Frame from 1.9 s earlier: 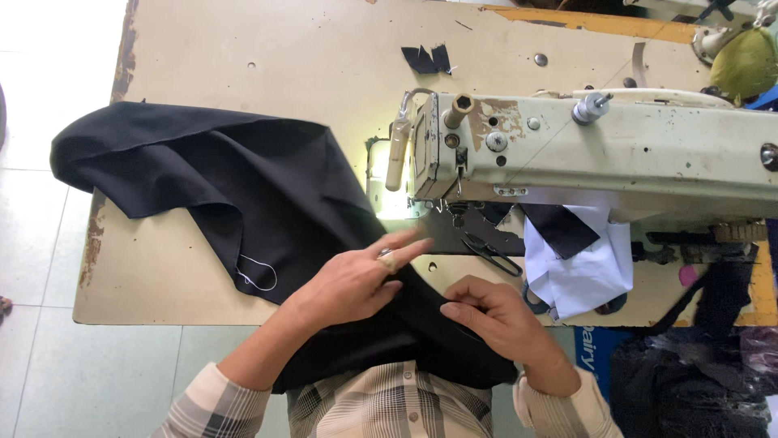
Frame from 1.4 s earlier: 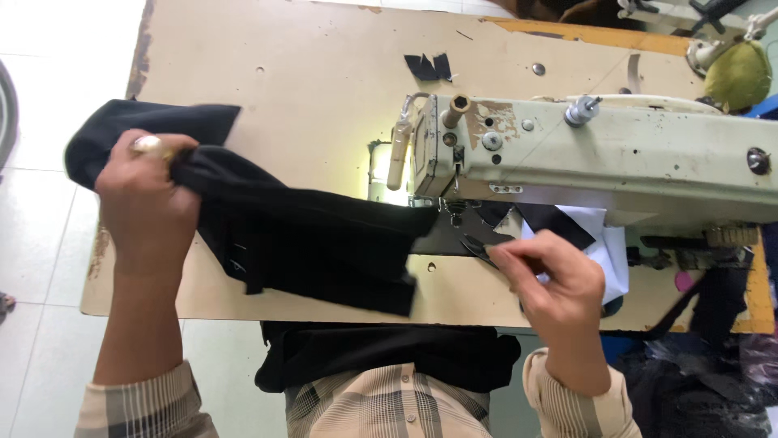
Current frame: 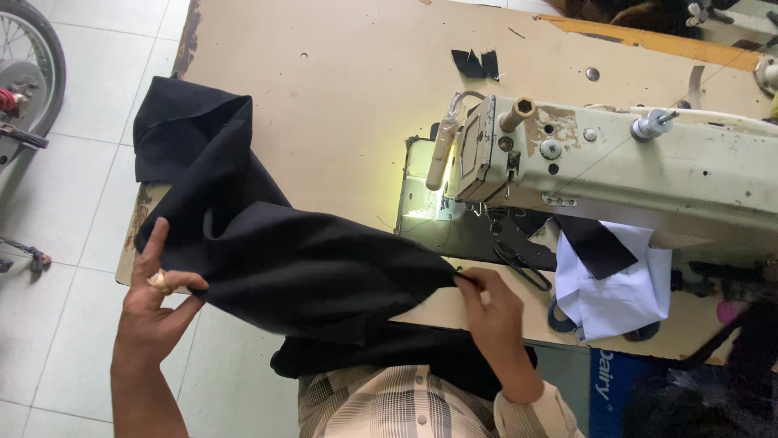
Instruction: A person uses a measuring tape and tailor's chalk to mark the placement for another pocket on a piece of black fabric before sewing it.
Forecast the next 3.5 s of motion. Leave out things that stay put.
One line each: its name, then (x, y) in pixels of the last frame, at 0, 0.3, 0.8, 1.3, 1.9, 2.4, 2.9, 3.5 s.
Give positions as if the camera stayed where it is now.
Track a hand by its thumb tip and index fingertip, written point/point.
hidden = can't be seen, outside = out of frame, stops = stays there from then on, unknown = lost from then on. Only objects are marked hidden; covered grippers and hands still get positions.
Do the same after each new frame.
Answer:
black fabric panel with chalk lines: (274, 243) (275, 249) (330, 240) (330, 239) (321, 252) (345, 285) (253, 119) (292, 194)
left hand: (201, 298)/(204, 293) (177, 306)/(169, 309) (284, 180)/(270, 148) (372, 326)/(365, 305) (202, 291)/(210, 280) (108, 163)/(113, 146) outside/(1, 63) (125, 244)/(141, 215)
right hand: (458, 289)/(462, 282) (489, 339)/(481, 318) (474, 321)/(482, 291) (468, 343)/(462, 316) (476, 353)/(472, 344) (617, 370)/(612, 364) (472, 344)/(470, 341) (424, 356)/(426, 351)

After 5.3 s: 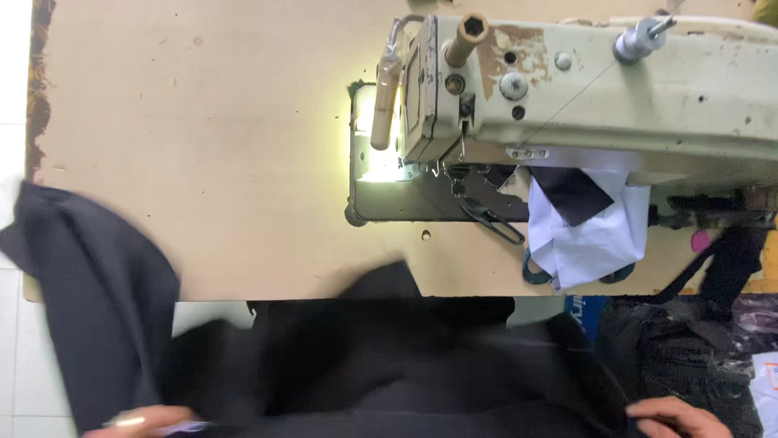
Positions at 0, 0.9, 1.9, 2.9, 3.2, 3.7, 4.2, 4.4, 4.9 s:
black fabric panel with dart: hidden (430, 363) (249, 192) (250, 233) (251, 247) (242, 247) (99, 325) (233, 181) (264, 180)
left hand: (185, 429)/(198, 402) (382, 389)/(392, 336) (129, 198)/(136, 161) (62, 260)/(75, 251) (31, 283)/(40, 256) (33, 300)/(39, 262) outside outside (278, 193)/(254, 148)
right hand: (633, 414)/(619, 411) (520, 388)/(505, 378) (434, 270)/(438, 260) (372, 393)/(373, 384) (394, 407)/(387, 406) (406, 421)/(390, 408) (574, 315)/(566, 299) (465, 227)/(462, 225) (465, 218)/(472, 193)

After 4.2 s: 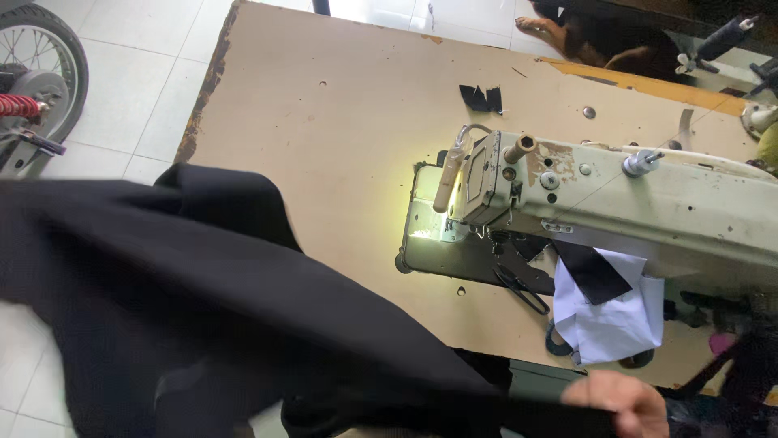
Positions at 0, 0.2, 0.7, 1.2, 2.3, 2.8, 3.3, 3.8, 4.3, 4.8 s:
black fabric panel with dart: (231, 304) (320, 222) (335, 226) (317, 214) (320, 219) (327, 217) (331, 296) (331, 252) (324, 278) (307, 166)
left hand: (26, 182)/outside (228, 91)/(218, 80) (343, 239)/(330, 201) (251, 185)/(248, 176) (319, 300)/(330, 286) (337, 289)/(341, 280) (86, 192)/(77, 167) (265, 176)/(263, 148) (292, 206)/(301, 187) (107, 213)/(117, 205)
right hand: (592, 386)/(585, 370) (496, 291)/(494, 290) (497, 284)/(504, 264) (481, 298)/(486, 287) (445, 326)/(435, 320) (419, 333)/(419, 321) (547, 357)/(549, 350) (500, 281)/(504, 270) (498, 389)/(494, 382) (447, 307)/(435, 294)

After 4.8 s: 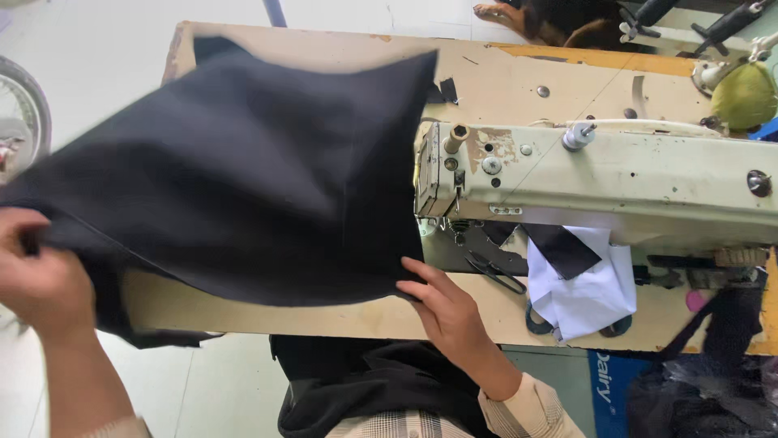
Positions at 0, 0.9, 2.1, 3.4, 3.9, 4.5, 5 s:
black fabric panel with dart: (261, 183) (386, 302) (379, 298) (428, 334) (326, 303) (249, 247) (266, 240)
left hand: (59, 257)/(68, 249) (391, 334)/(383, 295) (378, 321)/(381, 305) (397, 368)/(402, 333) (147, 215)/(148, 187) (4, 225)/(6, 198) (348, 264)/(346, 266)
right hand: (415, 304)/(402, 292) (402, 306)/(414, 260) (601, 303)/(613, 300) (431, 308)/(440, 307) (492, 291)/(489, 276) (452, 316)/(419, 312) (432, 300)/(427, 284)

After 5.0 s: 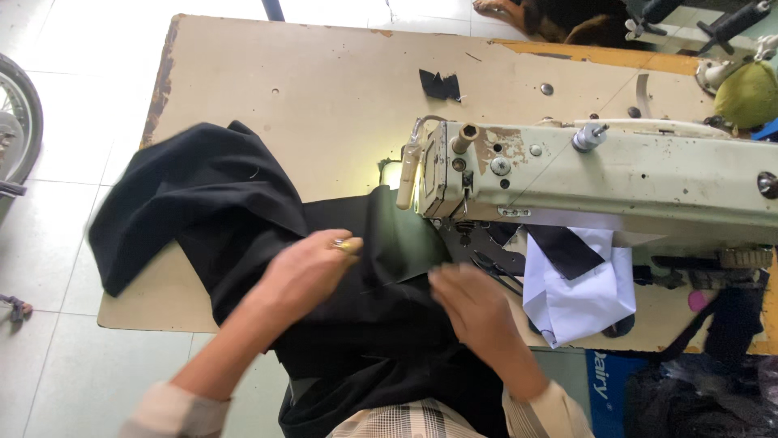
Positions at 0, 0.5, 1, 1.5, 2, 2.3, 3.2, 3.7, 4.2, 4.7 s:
black fabric panel with dart: (267, 237) (287, 261) (324, 230) (334, 232) (334, 240) (261, 196) stops
long white pocket lining: (579, 290) (579, 290) (579, 290) (648, 277) (762, 295) (462, 355) (362, 301) (378, 282) (281, 291) (263, 267)
small black fabric strip: (566, 252) (566, 252) (566, 252) (646, 240) (526, 253) stops
left hand: (351, 262)/(349, 264) (356, 345)/(362, 278) (393, 259)/(387, 223) (402, 326)/(404, 312) (404, 330)/(408, 316) (430, 401)/(438, 346) (268, 249)/(272, 251) (266, 317)/(248, 271) (90, 220)/(72, 225) (71, 196)/(64, 231)
right hand: (437, 299)/(432, 283) (384, 313)/(403, 251) (445, 263)/(463, 237) (772, 307)/(763, 309) outside (452, 417)/(458, 414) (475, 282)/(478, 298) (495, 313)/(499, 309) (474, 270)/(474, 268) (439, 263)/(456, 248)

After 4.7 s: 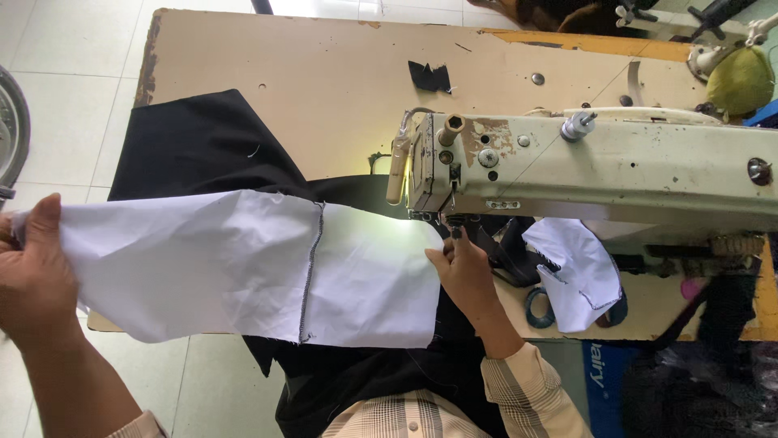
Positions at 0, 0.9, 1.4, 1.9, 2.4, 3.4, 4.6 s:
long white pocket lining: (249, 268) (380, 265) (388, 267) (274, 260) (263, 260) (272, 267) (254, 267)
left hand: (49, 201)/(44, 236) (493, 251)/(481, 267) (500, 268)/(497, 282) (72, 215)/(68, 214) (386, 269)/(398, 220) (318, 297)/(333, 293) (403, 283)/(407, 275)
right hand: (430, 258)/(447, 242) (432, 248)/(428, 236) (427, 246)/(424, 237) (432, 247)/(431, 236) (420, 298)/(405, 284) (436, 322)/(429, 314) (417, 294)/(417, 294)

